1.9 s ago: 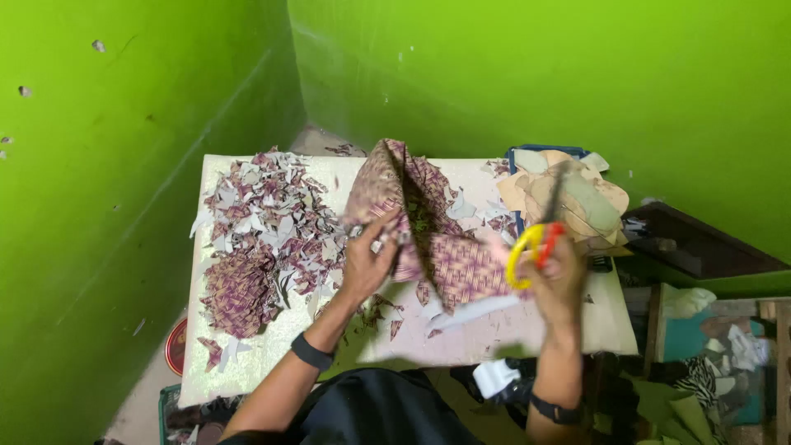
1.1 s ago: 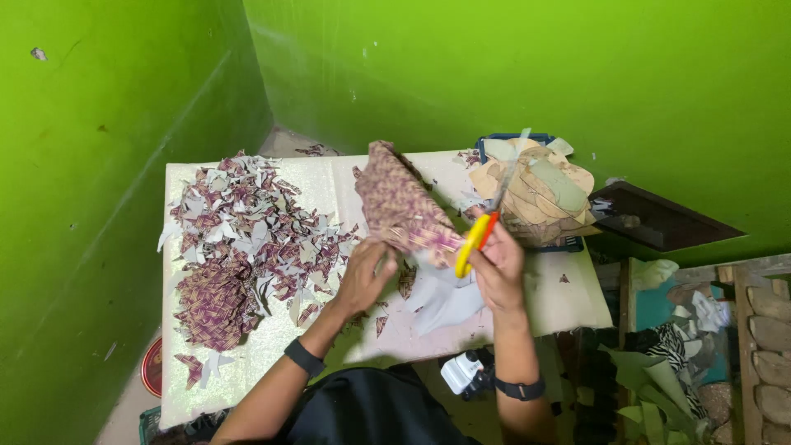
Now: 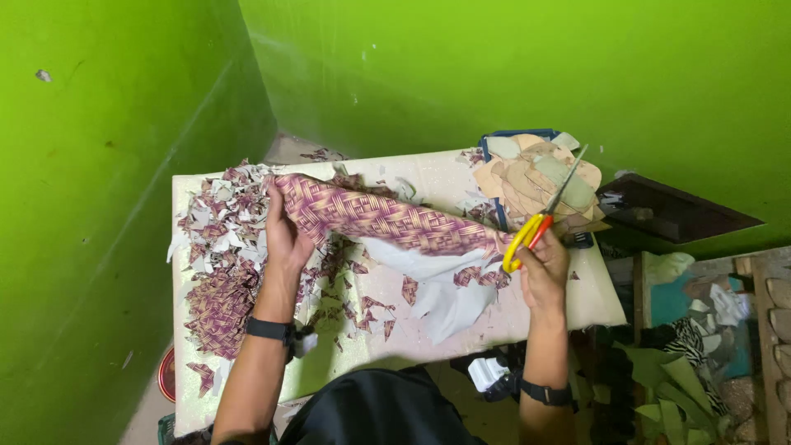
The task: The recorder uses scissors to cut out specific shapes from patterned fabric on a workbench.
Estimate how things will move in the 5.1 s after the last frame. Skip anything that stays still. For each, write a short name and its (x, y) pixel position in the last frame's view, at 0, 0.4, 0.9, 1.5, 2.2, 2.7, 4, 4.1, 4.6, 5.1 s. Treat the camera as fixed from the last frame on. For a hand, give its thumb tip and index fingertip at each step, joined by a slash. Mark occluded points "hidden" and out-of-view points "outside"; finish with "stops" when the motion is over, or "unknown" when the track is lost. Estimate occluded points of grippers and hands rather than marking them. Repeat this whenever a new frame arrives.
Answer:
scissors with yellow and red handles: (548, 211) (538, 211) (494, 212) (499, 221) (419, 239) (403, 246) (461, 254) (467, 255) (476, 255) (481, 244)
purple patterned fabric sheet: (377, 216) (381, 228) (378, 223) (371, 230) (380, 224) (374, 228) (372, 229) (375, 229) (380, 233) (391, 230)
small pink template: (507, 241) (496, 235) (457, 237) (460, 247) (395, 271) (390, 277) (411, 265) (414, 266) (413, 267) (434, 263)
left hand: (272, 188)/(297, 181) (268, 243)/(335, 206) (348, 225)/(373, 235) (388, 255)/(401, 249) (381, 252)/(403, 255) (376, 257)/(405, 262) (395, 275)/(395, 248) (401, 279)/(399, 250) (402, 279)/(396, 251) (418, 272)/(421, 253)
right hand: (516, 248)/(531, 219) (507, 242)/(520, 215) (469, 243)/(478, 219) (478, 254)/(498, 226) (414, 273)/(419, 251) (410, 277)/(418, 246) (434, 270)/(443, 270) (441, 267)/(450, 269) (447, 269)/(451, 269) (439, 257)/(463, 250)

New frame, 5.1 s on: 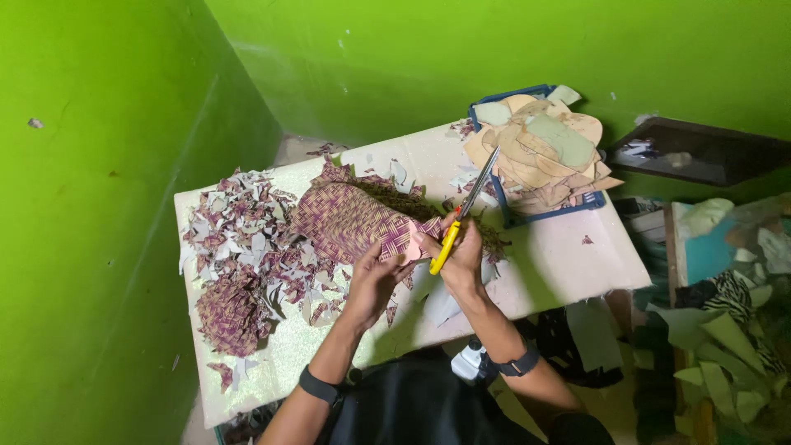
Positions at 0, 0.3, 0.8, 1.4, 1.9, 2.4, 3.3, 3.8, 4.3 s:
scissors with yellow and red handles: (460, 218) (471, 209) (473, 200) (491, 176) (454, 230) (442, 227) (451, 227) (454, 227) (461, 226)
purple patterned fabric sheet: (365, 219) (377, 210) (382, 198) (388, 190) (382, 180) (390, 183) (393, 191) (384, 190) (382, 192)
small pink template: (413, 245) (425, 238) (432, 219) (435, 203) (400, 163) (415, 171) (425, 180) (415, 180) (427, 192)
left hand: (395, 256)/(399, 236) (400, 241)/(410, 233) (434, 234)/(427, 226) (439, 215)/(426, 201) (404, 179)/(376, 165) (420, 189)/(402, 177) (428, 194)/(410, 184) (418, 194)/(398, 178) (429, 207)/(415, 188)
right hand: (418, 237)/(442, 226) (430, 229)/(453, 219) (437, 219)/(455, 208) (452, 197)/(470, 187) (459, 243)/(449, 249) (447, 236)/(442, 252) (464, 240)/(446, 247) (469, 241)/(465, 257) (474, 236)/(469, 256)

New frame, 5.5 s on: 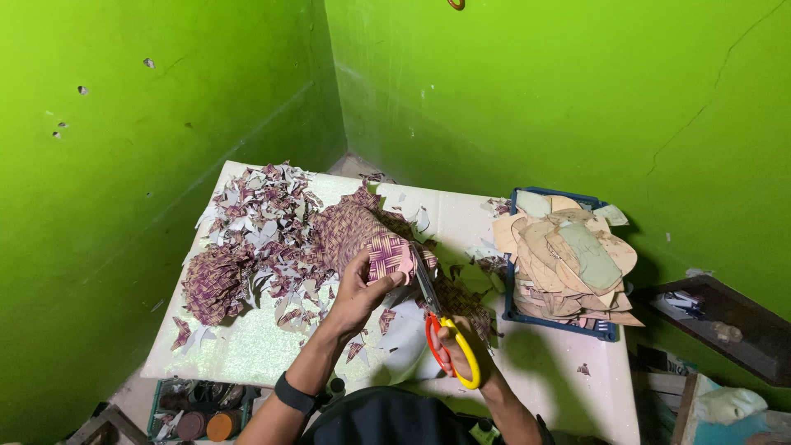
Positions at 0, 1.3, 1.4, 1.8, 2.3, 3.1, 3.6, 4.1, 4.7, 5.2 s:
scissors with yellow and red handles: (436, 313) (424, 336) (422, 338) (421, 345) (424, 346) (446, 356) (475, 311) (412, 307) (366, 297) (345, 297)
purple patterned fabric sheet: (367, 237) (361, 252) (359, 254) (358, 261) (363, 264) (363, 264) (359, 255) (337, 259) (305, 258) (300, 258)
small pink template: (405, 266) (399, 299) (398, 301) (394, 310) (402, 318) (395, 337) (396, 308) (369, 318) (315, 330) (292, 319)
left hand: (399, 275)/(398, 254) (387, 307)/(387, 287) (388, 311)/(390, 291) (386, 320)/(390, 295) (391, 329)/(396, 298) (370, 339)/(380, 297) (381, 316)/(388, 285) (355, 330)/(366, 305) (294, 339)/(312, 304) (276, 332)/(292, 292)
right hand: (449, 333)/(440, 347) (437, 362)/(430, 377) (433, 366)/(426, 381) (432, 369)/(419, 379) (444, 373)/(418, 379) (461, 392)/(458, 384) (434, 346)/(450, 333) (384, 331)/(398, 319) (330, 319)/(345, 310) (310, 310)/(328, 307)

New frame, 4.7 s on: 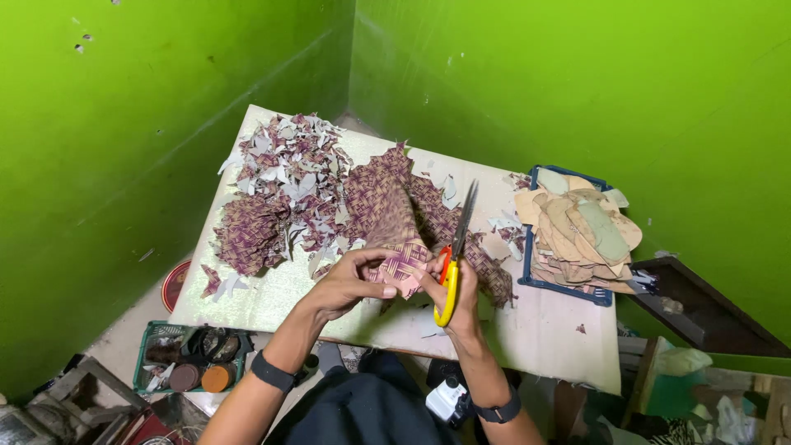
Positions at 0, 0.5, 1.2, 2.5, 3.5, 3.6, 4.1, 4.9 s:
scissors with yellow and red handles: (455, 257) (435, 256) (427, 257) (431, 278) (452, 282) (451, 281) (463, 292) (453, 294)
purple patterned fabric sheet: (398, 216) (392, 215) (400, 216) (454, 208) (457, 214) (452, 214) (456, 217) (446, 219)
small pink template: (405, 286) (379, 274) (374, 265) (384, 237) (398, 256) (395, 260) (423, 273) (420, 274)
left hand: (392, 292)/(402, 261) (369, 285)/(377, 248) (377, 277)/(377, 254) (391, 245)/(387, 218) (403, 262)/(400, 233) (398, 268)/(392, 244) (424, 285)/(435, 246) (419, 291)/(411, 218)
right hand: (416, 277)/(433, 269) (397, 267)/(416, 265) (395, 265)/(411, 264) (445, 284)/(431, 310) (479, 290)/(465, 307) (470, 290)/(467, 305) (475, 312)/(470, 306) (455, 308)/(462, 311)

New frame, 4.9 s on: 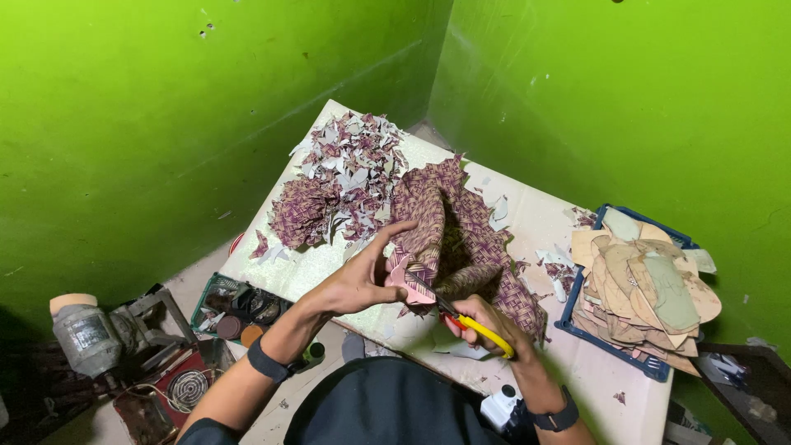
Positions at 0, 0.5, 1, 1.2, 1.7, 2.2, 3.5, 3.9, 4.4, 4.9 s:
scissors with yellow and red handles: (452, 314) (441, 317) (426, 314) (423, 318) (425, 331) (438, 323) (507, 274) (544, 285) (573, 276) (566, 256)
purple patterned fabric sheet: (451, 235) (451, 235) (452, 232) (449, 232) (449, 243) (451, 241) (436, 268) stops
small pink template: (409, 283) (398, 287) (397, 283) (405, 288) (416, 305) (425, 305) (441, 260) (472, 264) (499, 263) (523, 262)
small purple patterned fabric piece: hidden hidden hidden hidden hidden hidden (442, 251) (478, 256) (506, 258) (530, 256)
left hand: (404, 299)/(413, 226) (393, 297)/(399, 283) (397, 295)/(402, 281) (405, 301)/(406, 286) (412, 315)/(421, 300) (420, 313)/(440, 286) (428, 261)/(439, 240) (462, 263)/(470, 264) (492, 259)/(495, 256) (515, 265)/(511, 266)
right hand: (450, 328)/(459, 334) (435, 340)/(451, 335) (437, 340)/(432, 341) (439, 347)/(422, 345) (427, 354)/(417, 358) (442, 332)/(430, 346) (458, 272)/(480, 278) (494, 273)/(517, 282) (522, 269)/(546, 273) (530, 259)/(553, 255)

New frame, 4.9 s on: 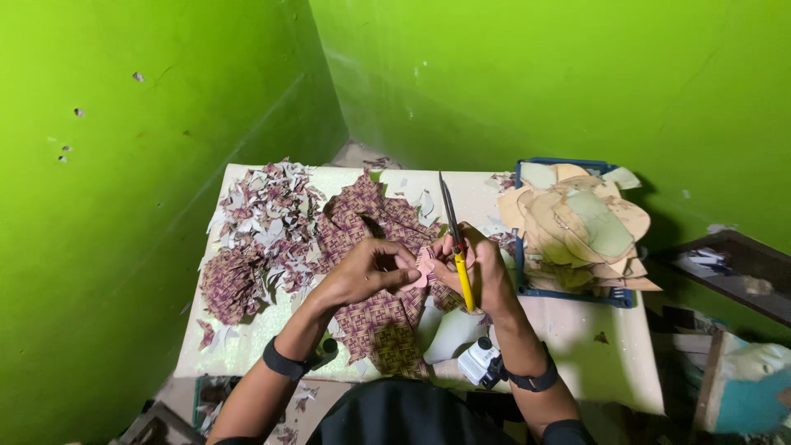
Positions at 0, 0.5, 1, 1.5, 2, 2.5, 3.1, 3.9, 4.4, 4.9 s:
scissors with yellow and red handles: (459, 247) (471, 230) (487, 230) (521, 240) (497, 273) (508, 267) (505, 269) (485, 260) (518, 239) (524, 252)
small pink template: (423, 268) (425, 248) (431, 238) (443, 242) (469, 217) (475, 215) (470, 219) (450, 225) (446, 250) (452, 263)
small purple patterned fabric piece: (426, 260) (426, 241) (431, 227) (442, 230) (472, 200) (473, 197) (468, 202) (450, 209) (450, 241) (459, 254)
left hand: (415, 275)/(416, 275) (423, 253)/(420, 256) (431, 248)/(430, 245) (443, 249)/(448, 244) (466, 226)/(454, 230) (469, 227)/(450, 234) (467, 238)/(454, 231) (451, 237)/(440, 240) (445, 267)/(434, 262) (454, 282)/(446, 271)
right hand: (429, 262)/(446, 251) (436, 256)/(454, 243) (448, 251)/(466, 243) (469, 259)/(486, 250) (499, 309)/(482, 257) (510, 334)/(493, 276) (505, 314)/(488, 281) (489, 302)/(476, 271) (480, 271)/(485, 252) (470, 271)/(487, 256)

